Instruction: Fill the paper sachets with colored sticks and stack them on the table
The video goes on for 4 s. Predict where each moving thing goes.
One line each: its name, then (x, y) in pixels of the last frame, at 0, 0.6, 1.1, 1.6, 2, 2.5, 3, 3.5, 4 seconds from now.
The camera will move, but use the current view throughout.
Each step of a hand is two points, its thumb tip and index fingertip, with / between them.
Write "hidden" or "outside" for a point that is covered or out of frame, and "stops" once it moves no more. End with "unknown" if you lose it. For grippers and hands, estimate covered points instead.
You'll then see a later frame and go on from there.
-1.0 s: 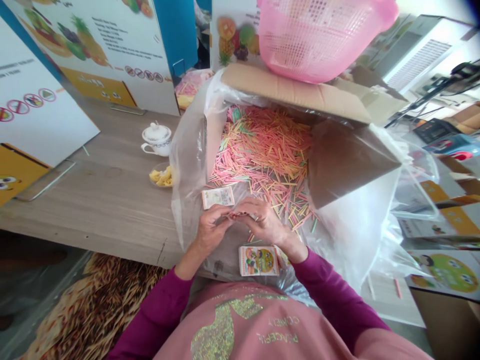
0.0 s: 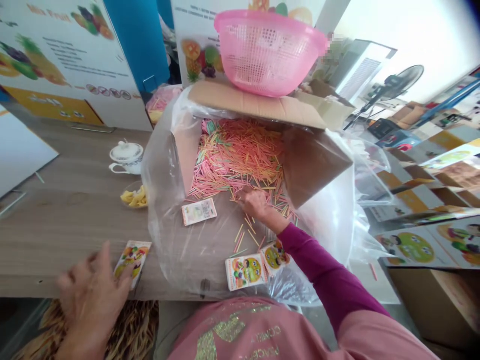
fruit-printed paper sachet: (199, 211) (199, 211) (199, 211) (199, 211) (199, 211) (205, 209) (218, 205) (229, 206) (175, 245)
bunch of colored sticks: hidden hidden (244, 179) (250, 179) (265, 178) (242, 190) (262, 184) (238, 195) hidden
left hand: (130, 255)/(124, 241) (202, 222)/(207, 220) (203, 213)/(206, 216) (202, 212)/(204, 217) (203, 217)/(205, 219) (203, 215)/(203, 218) (220, 209)/(216, 211) (237, 208)/(233, 206) (173, 237)/(176, 238)
right hand: (241, 198)/(238, 194) (237, 196)/(237, 184) (252, 181)/(249, 177) (246, 178)/(249, 186) (248, 174)/(245, 179) (230, 191)/(229, 197) (250, 171)/(225, 177) (232, 191)/(218, 180) (251, 186)/(253, 182)

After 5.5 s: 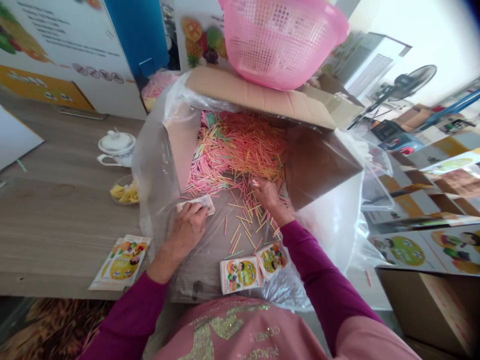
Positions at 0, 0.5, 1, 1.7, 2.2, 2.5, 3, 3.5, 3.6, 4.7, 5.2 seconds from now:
fruit-printed paper sachet: (198, 204) (198, 204) (198, 204) (194, 204) (217, 211) (222, 216) (221, 223) (133, 247) (129, 254) stops
bunch of colored sticks: (257, 184) (265, 182) (253, 189) (239, 196) (255, 194) (244, 205) (226, 218) hidden hidden hidden hidden
bunch of colored sticks: hidden hidden hidden hidden hidden hidden hidden hidden hidden (266, 183) (257, 186)
left hand: (204, 215)/(209, 214) (203, 211)/(206, 211) (200, 210)/(205, 210) (195, 216)/(200, 217) (217, 213)/(213, 215) (229, 218)/(224, 219) (236, 229)/(233, 222) (135, 250)/(139, 223) (185, 223)/(187, 216) (201, 211)/(204, 217) (199, 209)/(201, 215)
right hand: (254, 184)/(250, 183) (251, 174)/(243, 177) unknown

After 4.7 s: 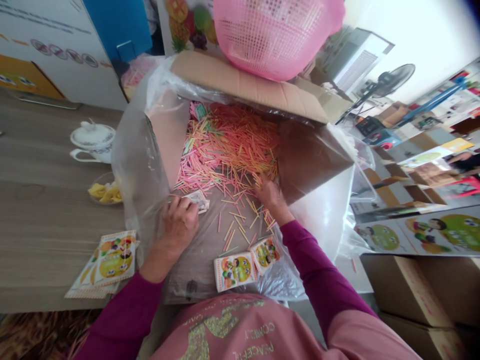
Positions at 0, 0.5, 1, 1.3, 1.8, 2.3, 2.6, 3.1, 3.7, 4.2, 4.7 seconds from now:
fruit-printed paper sachet: (193, 201) (193, 201) (189, 204) (193, 204) (205, 203) (217, 205) (216, 209) (213, 214) (231, 192) (234, 201) hidden
bunch of colored sticks: (260, 179) (251, 182) (240, 185) (238, 188) (244, 185) (247, 185) (232, 197) (228, 203) (235, 186) hidden hidden
left hand: (194, 209)/(197, 215) (192, 207)/(194, 213) (192, 207)/(193, 212) (191, 209)/(192, 208) (205, 208)/(204, 206) (221, 210)/(217, 210) (224, 212)/(220, 210) (227, 212)/(222, 212) (238, 185)/(234, 194) (237, 201)/(236, 188) unknown

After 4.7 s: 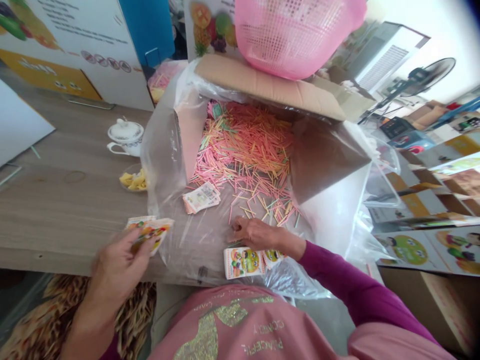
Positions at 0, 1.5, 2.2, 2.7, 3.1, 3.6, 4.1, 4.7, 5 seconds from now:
bunch of colored sticks: hidden hidden hidden (266, 176) (272, 172) (284, 171) (261, 185) (268, 184) (271, 183)
right hand: (242, 236)/(229, 239) (254, 188)/(251, 188) (260, 196)/(260, 192) (269, 181)/(266, 175) (263, 171)/(258, 170) (272, 162)/(268, 165) (251, 182)/(247, 184) (260, 184)/(251, 171) unknown

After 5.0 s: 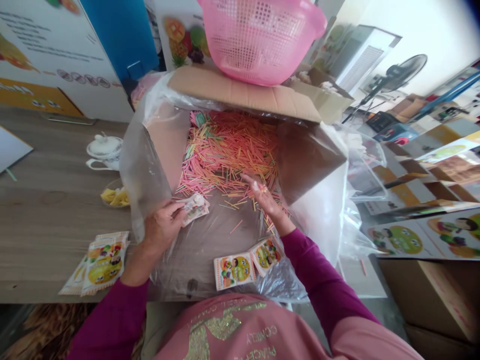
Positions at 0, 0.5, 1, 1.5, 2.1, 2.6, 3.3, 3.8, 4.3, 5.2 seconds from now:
fruit-printed paper sachet: (193, 207) (197, 206) (220, 208) (217, 212) (131, 251) (116, 253) (117, 258) stops
fruit-printed paper sachet: hidden hidden (181, 206) (181, 206) (181, 206) (181, 206) (181, 206) (181, 206) (191, 204) (188, 206)
bunch of colored sticks: (256, 188) (262, 185) (233, 197) (221, 209) hidden hidden hidden hidden hidden hidden
bunch of colored sticks: hidden hidden hidden hidden hidden hidden hidden (249, 178) (264, 170) (241, 183)
left hand: (186, 209)/(188, 207) (197, 212)/(197, 211) (219, 218)/(216, 217) (222, 220)/(219, 215) (131, 254)/(137, 254) (127, 251)/(128, 229) (195, 217)/(198, 220) (194, 212)/(196, 219) (196, 212)/(199, 214) (192, 211)/(195, 218)

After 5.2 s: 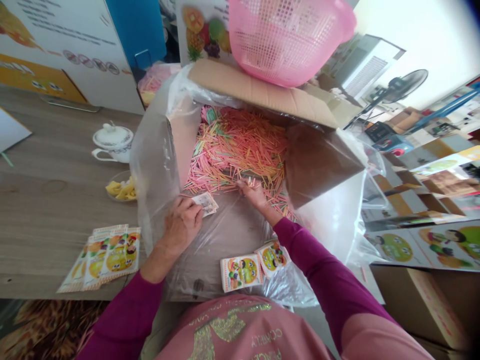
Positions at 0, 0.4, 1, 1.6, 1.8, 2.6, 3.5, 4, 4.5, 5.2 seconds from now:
fruit-printed paper sachet: (204, 204) (204, 203) (204, 203) (205, 204) (203, 206) (202, 206) (200, 206) (202, 206) (199, 206) (224, 218)
bunch of colored sticks: (251, 183) (254, 176) (255, 178) (244, 188) (245, 184) (235, 198) (252, 190) (253, 195) (247, 201) (232, 215)
left hand: (200, 209)/(202, 215) (201, 211)/(203, 208) (199, 210)/(200, 209) (199, 211)/(201, 211) (198, 211)/(200, 210) (199, 211)/(200, 209) (193, 213)/(197, 214) (191, 212)/(195, 214) (197, 214)/(195, 214) (232, 223)/(226, 219)
right hand: (234, 180)/(238, 189) (242, 173)/(236, 175) (244, 173)/(243, 183) (230, 186)/(229, 189) (235, 181)/(230, 181) (222, 196)/(222, 201) (241, 184)/(229, 180) (240, 190)/(229, 185) unknown

